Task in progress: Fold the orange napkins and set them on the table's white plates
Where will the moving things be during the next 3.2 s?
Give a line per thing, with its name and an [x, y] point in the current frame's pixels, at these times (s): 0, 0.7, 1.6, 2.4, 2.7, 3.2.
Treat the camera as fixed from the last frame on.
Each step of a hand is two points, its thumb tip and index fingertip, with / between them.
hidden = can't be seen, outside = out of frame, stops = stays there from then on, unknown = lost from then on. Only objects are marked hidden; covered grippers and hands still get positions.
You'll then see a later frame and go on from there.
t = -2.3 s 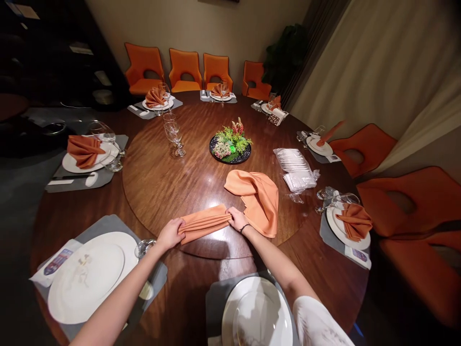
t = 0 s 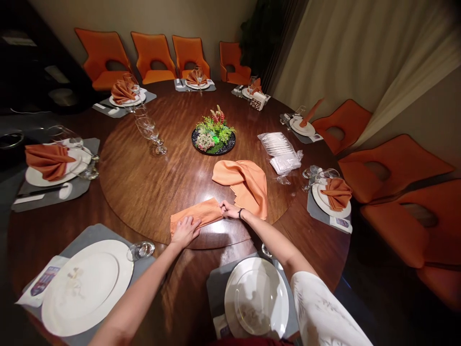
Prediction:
orange cloth napkin: [197, 214] [199, 217] [195, 228] [201, 232] [199, 234] [200, 229]
left hand: [199, 229]/[201, 220] [175, 229]/[186, 223] [187, 229]/[185, 217] [198, 238]/[199, 234] [195, 229]/[193, 225] [196, 229]/[196, 229]
right hand: [225, 215]/[221, 207] [217, 211]/[213, 211] [195, 251]/[192, 238] [208, 235]/[205, 235] [204, 228]/[203, 229] [201, 223]/[202, 227]

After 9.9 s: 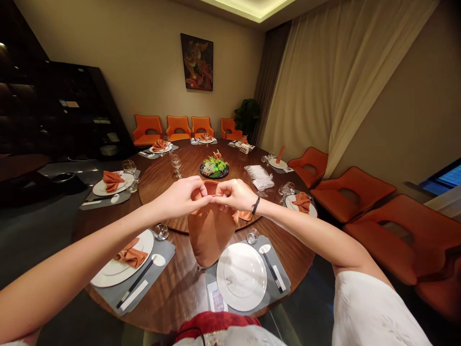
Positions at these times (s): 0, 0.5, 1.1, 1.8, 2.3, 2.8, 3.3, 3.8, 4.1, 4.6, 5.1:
orange cloth napkin: [210, 226] [204, 233] [209, 219] [213, 195] [203, 175] [201, 178] [208, 190] [209, 205] stops
left hand: [210, 198]/[203, 199] [201, 200]/[201, 205] [149, 203]/[150, 202] [193, 165]/[188, 170] [188, 190]/[189, 192] [181, 176]/[178, 177] [189, 169]/[189, 170] [200, 225]/[199, 228] [201, 224]/[199, 229] [198, 198]/[194, 200] [197, 189]/[191, 187]
right hand: [208, 202]/[219, 203] [217, 215]/[227, 211] [261, 196]/[262, 194] [223, 159]/[222, 157] [225, 186]/[223, 189] [224, 168]/[227, 169] [215, 165]/[216, 163] [206, 235]/[204, 230] [208, 226]/[207, 224] [214, 180]/[215, 177] [206, 176]/[207, 177]

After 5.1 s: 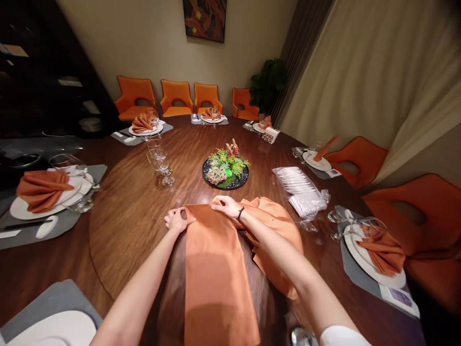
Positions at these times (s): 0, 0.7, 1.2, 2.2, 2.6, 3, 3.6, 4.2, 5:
orange cloth napkin: [218, 274] [205, 300] [164, 243] [201, 256] [203, 254] [202, 254] [202, 258] [203, 252] [202, 268]
left hand: [196, 218]/[186, 210] [161, 249]/[163, 226] [70, 267]/[29, 301] [177, 321]/[180, 313] [178, 324]/[181, 319] [191, 331]/[187, 322] [173, 310]/[174, 309] [193, 306]/[195, 291] [188, 307]/[193, 299]
right hand: [212, 208]/[215, 207] [238, 216]/[239, 210] [267, 220]/[250, 212] [226, 307]/[220, 293] [227, 323]/[221, 298] [238, 294]/[227, 293] [237, 284]/[233, 284] [225, 290]/[218, 282] [236, 281]/[228, 278]

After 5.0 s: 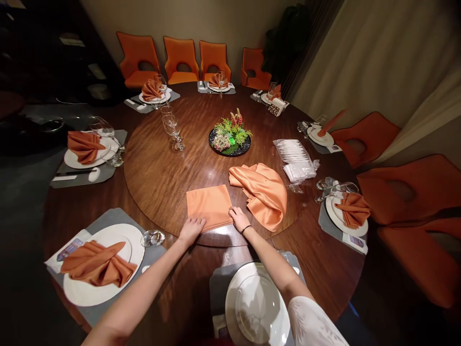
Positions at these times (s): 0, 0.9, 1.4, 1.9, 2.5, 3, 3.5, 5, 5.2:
orange cloth napkin: [210, 207] [211, 219] [211, 212] [211, 214] [212, 216] [215, 225] [214, 232] [209, 228] [210, 230]
left hand: [200, 225]/[203, 223] [190, 231]/[191, 227] [210, 227]/[208, 218] [202, 226]/[204, 218] [208, 222]/[204, 206] [210, 228]/[209, 216] [207, 237]/[207, 226] [208, 237]/[208, 238] [212, 241]/[211, 243]
right hand: [233, 217]/[228, 215] [233, 225]/[234, 223] [234, 214]/[229, 209] [229, 215]/[226, 214] [222, 220]/[218, 216] [211, 245]/[209, 234] [223, 233]/[219, 236] [213, 221]/[211, 225] [215, 224]/[212, 228]

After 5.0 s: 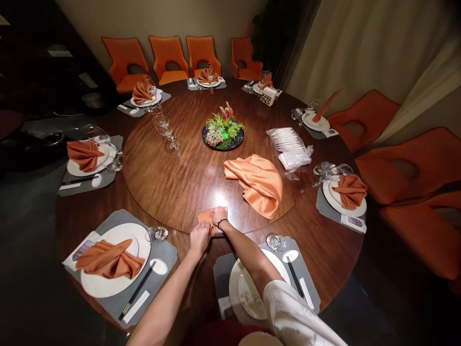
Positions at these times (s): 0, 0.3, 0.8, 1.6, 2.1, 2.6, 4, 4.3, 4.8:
orange cloth napkin: [208, 220] [209, 222] [213, 228] [268, 298] [258, 296] [261, 300] hidden hidden hidden
orange cloth napkin: [258, 182] [258, 182] [258, 182] [258, 182] [258, 182] [258, 182] hidden hidden [258, 169]
left hand: [207, 228]/[208, 229] [211, 231]/[211, 234] [217, 232]/[212, 230] [260, 294]/[259, 280] [255, 291]/[257, 293] [257, 292]/[259, 292] [230, 230]/[223, 217] [236, 232]/[229, 217] [246, 202]/[226, 185]
right hand: [212, 214]/[211, 217] [214, 216]/[212, 220] [239, 241]/[238, 236] [271, 311]/[274, 300] [255, 308]/[264, 290] [269, 344]/[271, 333] unknown

